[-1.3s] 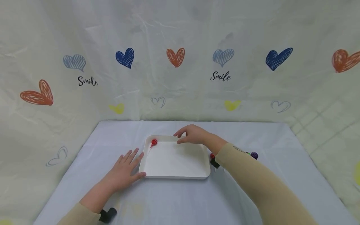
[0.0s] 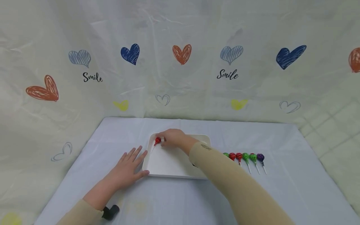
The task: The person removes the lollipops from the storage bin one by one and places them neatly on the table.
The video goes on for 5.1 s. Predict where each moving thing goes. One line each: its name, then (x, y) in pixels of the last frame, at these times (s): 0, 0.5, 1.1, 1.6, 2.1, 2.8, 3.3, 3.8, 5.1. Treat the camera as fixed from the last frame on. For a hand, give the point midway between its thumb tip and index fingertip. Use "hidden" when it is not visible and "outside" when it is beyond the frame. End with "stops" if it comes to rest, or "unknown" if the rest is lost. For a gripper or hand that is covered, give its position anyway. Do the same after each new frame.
red lollipop: (157, 142) (158, 143) (166, 150) (165, 151) (164, 151) (169, 146) (182, 143) (205, 142) (272, 161)
right hand: (163, 143) (164, 143) (174, 148) (171, 149) (169, 151) (174, 146) (187, 141) (209, 141) (276, 160)

